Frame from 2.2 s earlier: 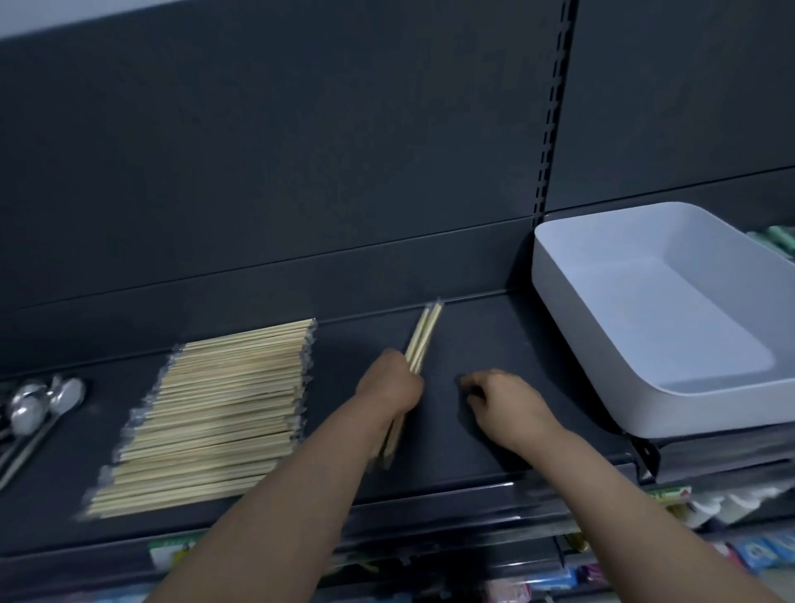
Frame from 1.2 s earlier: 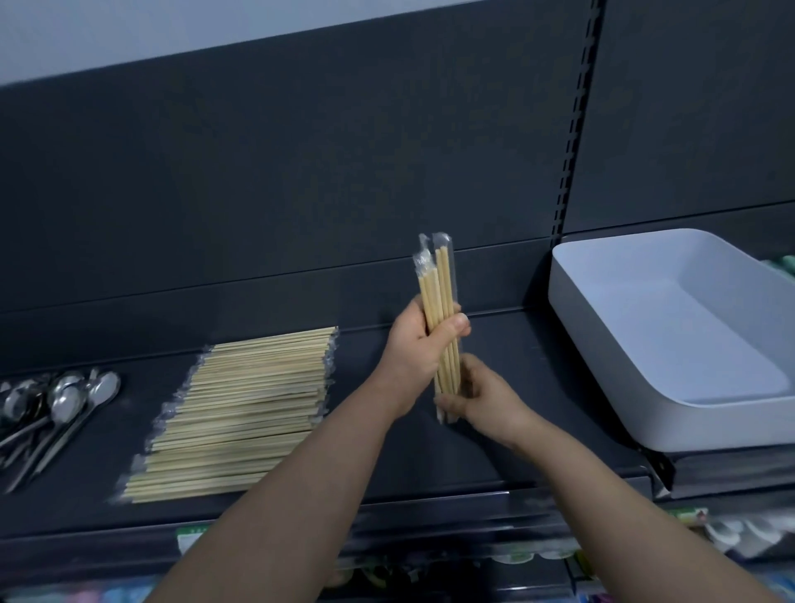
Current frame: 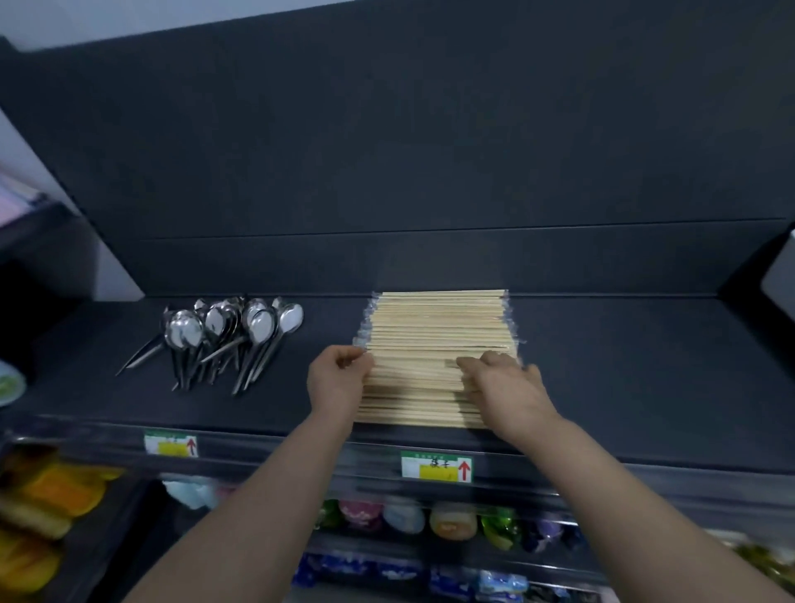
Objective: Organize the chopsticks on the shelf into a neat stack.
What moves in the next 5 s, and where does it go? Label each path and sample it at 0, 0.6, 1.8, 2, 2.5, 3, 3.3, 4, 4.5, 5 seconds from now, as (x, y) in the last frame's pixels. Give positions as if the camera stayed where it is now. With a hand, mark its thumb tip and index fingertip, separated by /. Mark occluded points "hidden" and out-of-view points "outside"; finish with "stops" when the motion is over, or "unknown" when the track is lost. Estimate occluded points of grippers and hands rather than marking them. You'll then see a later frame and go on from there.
left hand: (368, 356)/(363, 353) (366, 369)/(367, 372) (374, 358)/(360, 337) (380, 348)/(360, 325) (386, 349)/(364, 339) (357, 336)/(336, 323) (366, 348)/(347, 335) (388, 314)/(366, 301) (360, 310)/(344, 302) (348, 339)/(348, 330)
right hand: (484, 387)/(456, 354) (478, 381)/(488, 354) (478, 356)/(497, 335) (461, 362)/(475, 336) (451, 372)/(462, 342) (450, 358)/(468, 327) (442, 360)/(457, 332) (437, 344)/(457, 317) (446, 343)/(465, 316) (426, 365)/(432, 342)

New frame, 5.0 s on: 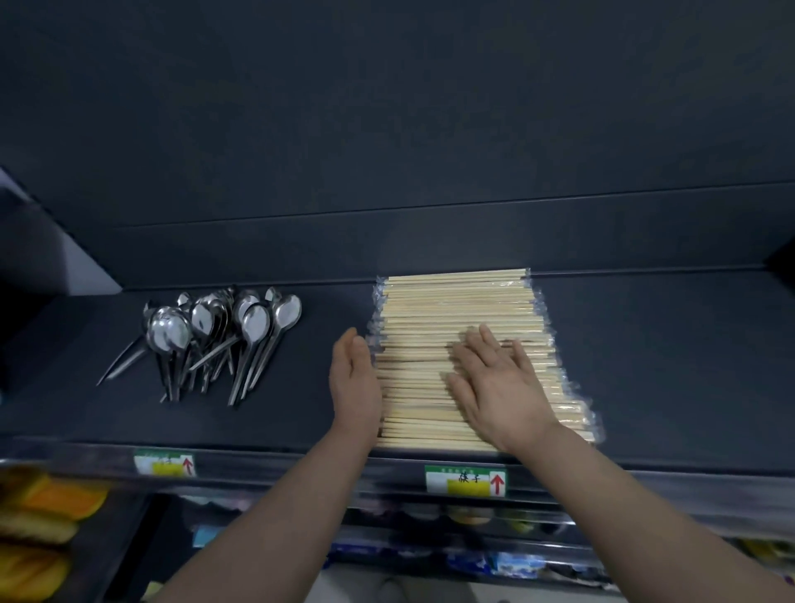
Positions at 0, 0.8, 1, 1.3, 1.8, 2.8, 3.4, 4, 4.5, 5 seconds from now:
left hand: (357, 339)/(355, 327) (398, 366)/(373, 340) (386, 359)/(363, 336) (384, 350)/(378, 337) (402, 310)/(381, 302) (397, 274)/(379, 267) (398, 279)/(389, 271) (393, 335)/(384, 314) (352, 377)/(353, 369) (347, 393)/(347, 377)
right hand: (452, 369)/(453, 337) (520, 360)/(531, 329) (532, 356)/(541, 326) (523, 349)/(533, 319) (505, 312)/(526, 285) (499, 280)/(517, 264) (496, 284)/(508, 265) (533, 339)/(528, 315) (478, 375)/(469, 347) (433, 395)/(431, 359)

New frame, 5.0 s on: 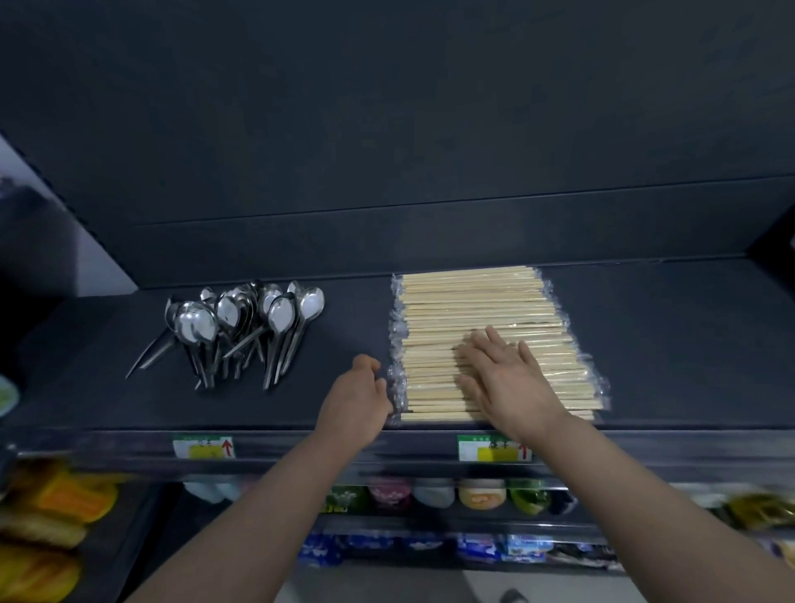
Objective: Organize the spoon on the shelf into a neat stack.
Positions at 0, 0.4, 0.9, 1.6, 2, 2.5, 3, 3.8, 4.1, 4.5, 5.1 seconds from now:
bunch of steel spoons: hidden hidden hidden hidden hidden hidden (279, 342) (261, 337) (288, 331) (299, 327) (254, 345)
left hand: (378, 372)/(376, 360) (257, 362)/(262, 348) (159, 339)/(136, 318) (195, 324)/(184, 289) (238, 322)/(224, 286) (223, 303)/(226, 281) (229, 308)/(229, 310) (232, 315)/(229, 316) (241, 300)/(236, 308) (241, 305)/(237, 308) (228, 302)/(232, 306)
right hand: (461, 370)/(456, 339) (336, 375)/(336, 342) (241, 327)/(248, 300) (195, 333)/(219, 298) (228, 329)/(258, 297) (268, 318)/(273, 308) (265, 330)/(286, 315) (250, 319)/(264, 314) (270, 324)/(283, 315) (282, 316)/(299, 303) (238, 322)/(240, 326)

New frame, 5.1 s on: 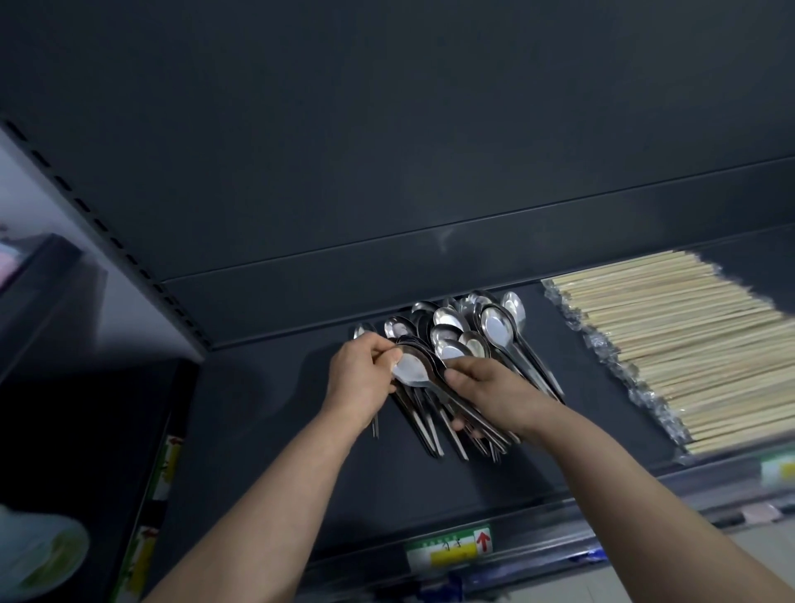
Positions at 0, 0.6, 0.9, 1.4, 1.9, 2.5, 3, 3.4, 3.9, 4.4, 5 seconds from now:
bunch of steel spoons: (447, 395) (493, 369) (526, 354) (525, 355) (453, 355) (303, 365) (303, 364) (293, 366) stops
bunch of steel spoons: hidden hidden hidden hidden hidden hidden hidden hidden hidden (439, 365) (468, 356)
left hand: (393, 347)/(399, 350) (436, 331)/(435, 339) (441, 333)/(436, 334) (465, 329)/(466, 333) (396, 314)/(398, 312) (243, 380)/(250, 367) (245, 369)/(239, 347) (362, 353)/(361, 347) (412, 346)/(400, 336) (392, 331)/(394, 333) (394, 353)/(371, 337)
right hand: (442, 371)/(431, 375) (496, 369)/(481, 365) (540, 342)/(529, 331) (537, 344)/(523, 333) (450, 333)/(444, 358) (314, 359)/(298, 351) (314, 359)/(295, 342) (446, 375)/(428, 362) (446, 387)/(446, 377) (427, 358)/(439, 345) (464, 360)/(460, 353)

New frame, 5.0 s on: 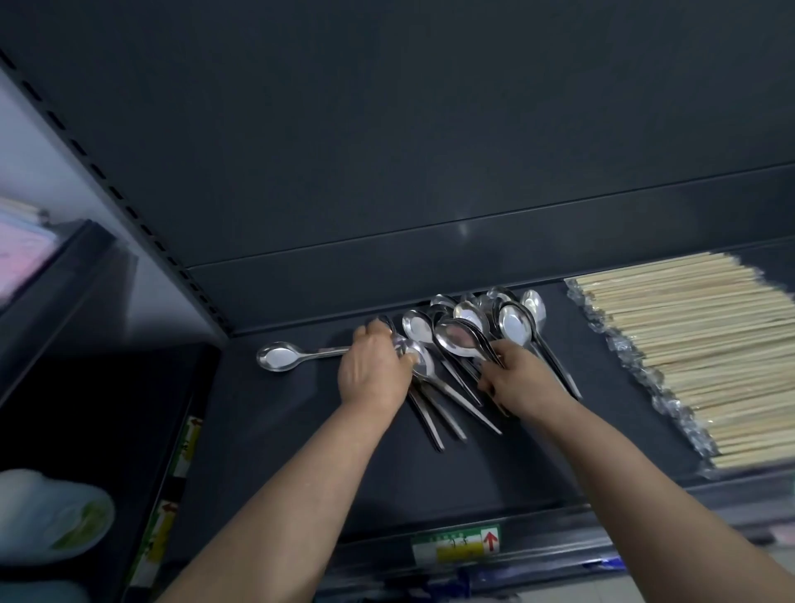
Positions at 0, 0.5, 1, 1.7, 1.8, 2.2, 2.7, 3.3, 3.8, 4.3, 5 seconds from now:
bunch of steel spoons: (484, 354) (488, 354) (453, 357) (452, 372) (449, 372) (464, 355) (475, 355) (361, 373) (303, 358) (310, 361) (326, 364)
left hand: (410, 347)/(387, 330) (409, 342)/(403, 359) (387, 324)/(382, 330) (409, 338)/(409, 346) (405, 337)/(399, 350) (412, 355)/(401, 364) (414, 323)/(413, 325) (328, 362)/(331, 359) (267, 355)/(264, 357) (283, 356)/(268, 319) (302, 345)/(290, 327)
right hand: (480, 358)/(476, 351) (487, 355)/(480, 339) (450, 354)/(450, 368) (448, 357)/(434, 364) (446, 353)/(436, 367) (457, 354)/(452, 362) (468, 349)/(462, 345) (376, 379)/(355, 372) (320, 353)/(316, 348) (328, 363)/(324, 333) (359, 355)/(349, 337)

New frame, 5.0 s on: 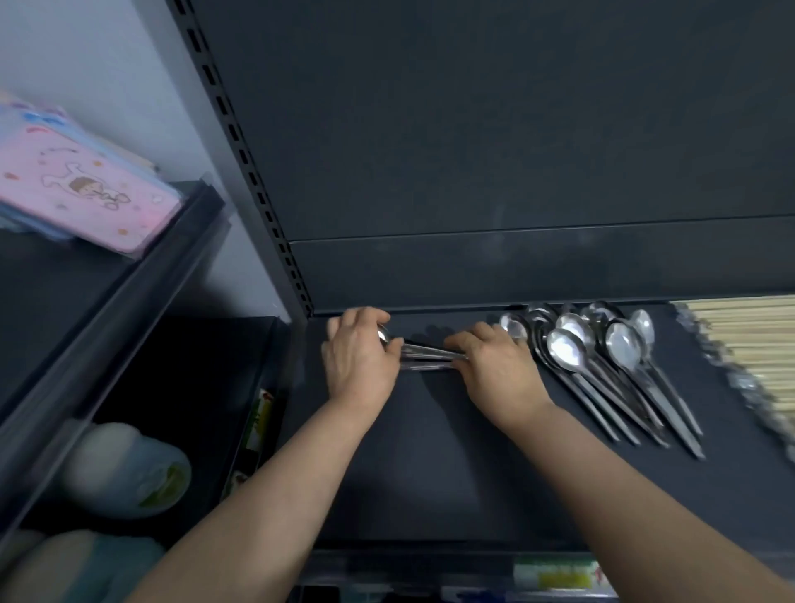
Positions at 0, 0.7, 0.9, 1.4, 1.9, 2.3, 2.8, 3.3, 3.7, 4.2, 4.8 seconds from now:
bunch of steel spoons: (422, 359) (402, 362) stops
bunch of steel spoons: hidden hidden (638, 384) (668, 373) (653, 373) (664, 374) (650, 371) (628, 372) (445, 374) (407, 373) (404, 377)
left hand: (395, 336)/(384, 316) (562, 337)/(548, 327) (559, 331)/(553, 335) (566, 313)/(550, 306) (580, 317)/(585, 325) (547, 323)/(529, 320) (548, 326)/(545, 327) (559, 320)/(547, 317) (383, 371)/(385, 369) (360, 362)/(350, 356) (528, 331)/(515, 328)
right hand: (456, 354)/(443, 334) (646, 382)/(624, 367) (639, 377)/(626, 364) (673, 361)/(655, 363) (645, 350)/(632, 346) (646, 354)/(648, 365) (647, 354)/(634, 338) (616, 366)/(617, 380) (480, 377)/(456, 365) (467, 410)/(448, 392) (594, 396)/(584, 383)

